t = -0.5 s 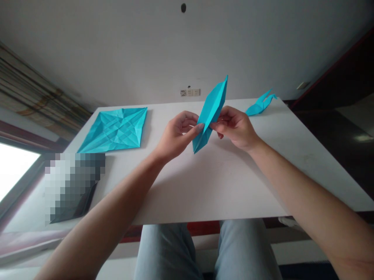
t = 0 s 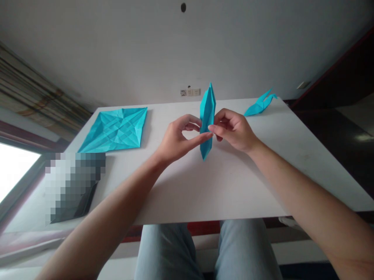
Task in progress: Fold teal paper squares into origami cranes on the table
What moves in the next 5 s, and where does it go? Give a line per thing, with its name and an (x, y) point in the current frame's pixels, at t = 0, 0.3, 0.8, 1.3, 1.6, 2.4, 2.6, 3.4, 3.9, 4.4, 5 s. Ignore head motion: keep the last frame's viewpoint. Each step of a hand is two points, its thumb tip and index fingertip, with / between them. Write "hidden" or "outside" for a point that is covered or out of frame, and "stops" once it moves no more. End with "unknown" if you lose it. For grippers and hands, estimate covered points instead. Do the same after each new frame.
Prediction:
partly folded teal origami paper: (207, 121) (206, 122) (208, 119) (203, 113) (203, 117) (207, 123) (209, 121) (209, 118) (207, 121) (207, 121) (210, 123)
left hand: (214, 135)/(203, 128) (215, 139)/(204, 129) (213, 135)/(205, 129) (205, 121)/(198, 123) (202, 120)/(192, 115) (212, 131)/(195, 132) (206, 129)/(195, 131) (209, 133)/(202, 132) (209, 129)/(198, 129) (206, 127)/(196, 128) (210, 136)/(206, 133)
right hand: (206, 131)/(215, 127) (206, 130)/(212, 128) (207, 133)/(215, 127) (207, 129)/(212, 124) (212, 120)/(213, 111) (203, 133)/(210, 123) (199, 138)/(205, 132) (202, 131)/(205, 129) (205, 129)/(207, 129) (205, 129)/(206, 129) (203, 130)/(206, 129)

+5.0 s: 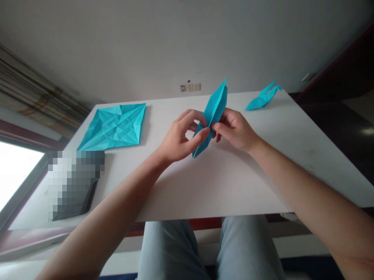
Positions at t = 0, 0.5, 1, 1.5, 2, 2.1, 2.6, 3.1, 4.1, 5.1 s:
partly folded teal origami paper: (211, 117) (209, 118) (209, 111) (207, 111) (207, 114) (207, 113) (209, 114) (208, 114) (214, 105) (233, 126)
left hand: (210, 132)/(206, 129) (211, 126)/(203, 125) (208, 122)/(195, 111) (210, 123)/(197, 118) (207, 120)/(197, 109) (208, 120)/(198, 111) (206, 117)/(203, 119) (208, 118)/(203, 118) (200, 113)/(196, 106) (211, 127)/(208, 128)
right hand: (203, 126)/(207, 125) (205, 123)/(208, 123) (204, 119)/(207, 117) (204, 121)/(213, 110) (205, 121)/(217, 107) (204, 122)/(217, 107) (212, 121)/(207, 121) (212, 120)/(206, 120) (218, 107)/(219, 94) (223, 108)/(237, 97)

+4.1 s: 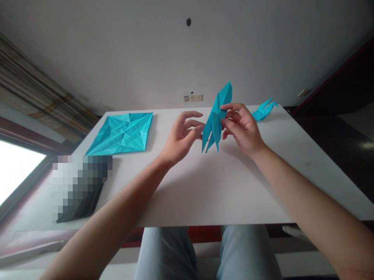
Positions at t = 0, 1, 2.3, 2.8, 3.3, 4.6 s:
partly folded teal origami paper: (217, 118) (233, 137) (218, 133) (218, 144) (214, 150) (210, 137)
left hand: (204, 125)/(200, 118) (214, 137)/(210, 138) (212, 136)/(207, 124) (213, 128)/(204, 129) (208, 121)/(202, 126) (213, 129)/(200, 124)
right hand: (220, 121)/(221, 109) (224, 121)/(237, 111) (214, 132)/(218, 129) (212, 137)/(222, 132) (207, 144)/(221, 137) (209, 137)/(217, 127)

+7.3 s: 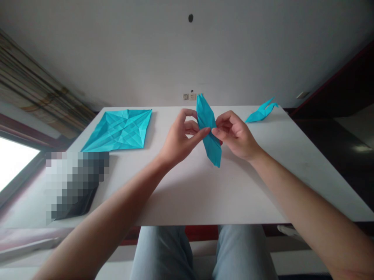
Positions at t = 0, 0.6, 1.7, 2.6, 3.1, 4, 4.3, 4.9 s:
partly folded teal origami paper: (209, 130) (210, 128) (209, 128) (216, 131) (215, 120) (206, 119) (208, 118) (210, 116)
left hand: (214, 129)/(199, 121) (210, 127)/(205, 123) (213, 125)/(200, 132) (216, 146)/(203, 142) (212, 128)/(205, 127) (217, 133)/(203, 132) (209, 125)/(195, 119) (213, 128)/(201, 126)
right hand: (210, 131)/(216, 127) (211, 130)/(215, 124) (204, 137)/(210, 136) (214, 127)/(219, 128) (209, 133)/(216, 128) (204, 144)/(213, 133) (210, 132)/(215, 129) (210, 133)/(216, 127)

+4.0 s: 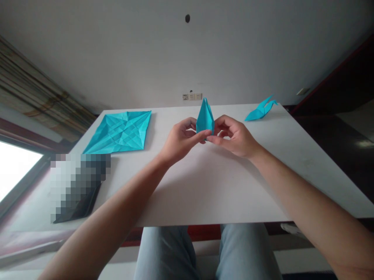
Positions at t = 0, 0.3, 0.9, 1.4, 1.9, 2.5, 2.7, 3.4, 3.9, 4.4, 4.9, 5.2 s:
partly folded teal origami paper: (205, 119) (207, 118) (209, 116) (208, 118) (209, 118) (214, 116) (214, 119) (215, 118) (217, 117) (216, 117) (215, 117) (213, 119)
left hand: (216, 133)/(202, 132) (208, 125)/(194, 119) (212, 128)/(200, 126) (211, 132)/(200, 128) (214, 136)/(196, 123) (215, 132)/(201, 130) (214, 133)/(200, 135) (208, 131)/(205, 126) (209, 128)/(202, 123) (209, 128)/(202, 125) (213, 133)/(202, 125) (212, 131)/(200, 127)
right hand: (204, 143)/(212, 132) (209, 132)/(215, 128) (209, 133)/(215, 127) (206, 137)/(216, 128) (206, 137)/(214, 129) (209, 129)/(219, 120) (209, 131)/(218, 123) (210, 132)/(212, 124) (213, 126)/(215, 124) (214, 127)/(214, 124) (213, 127)/(215, 123) (211, 129)/(214, 125)

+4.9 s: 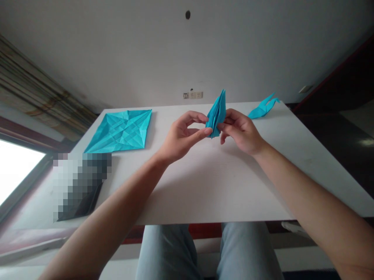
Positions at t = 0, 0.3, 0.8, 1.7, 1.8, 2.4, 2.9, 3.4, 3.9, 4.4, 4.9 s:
partly folded teal origami paper: (216, 115) (214, 116) (209, 118) (211, 113) (209, 111) (210, 118) (209, 121) (209, 120) (210, 120) (212, 124) (214, 123)
left hand: (214, 131)/(203, 123) (213, 129)/(201, 125) (217, 134)/(197, 130) (211, 127)/(200, 121) (210, 126)/(202, 122) (210, 120)/(209, 126) (213, 130)/(200, 115) (213, 130)/(197, 116) (213, 130)/(199, 117) (213, 132)/(204, 125) (208, 129)/(204, 124)
right hand: (214, 125)/(216, 121) (212, 127)/(215, 123) (209, 131)/(209, 130) (208, 132)/(218, 111) (209, 130)/(217, 112) (218, 121)/(216, 126) (211, 129)/(216, 112) (211, 130)/(216, 111) (211, 132)/(216, 107) (209, 134)/(211, 124) (207, 133)/(206, 129)

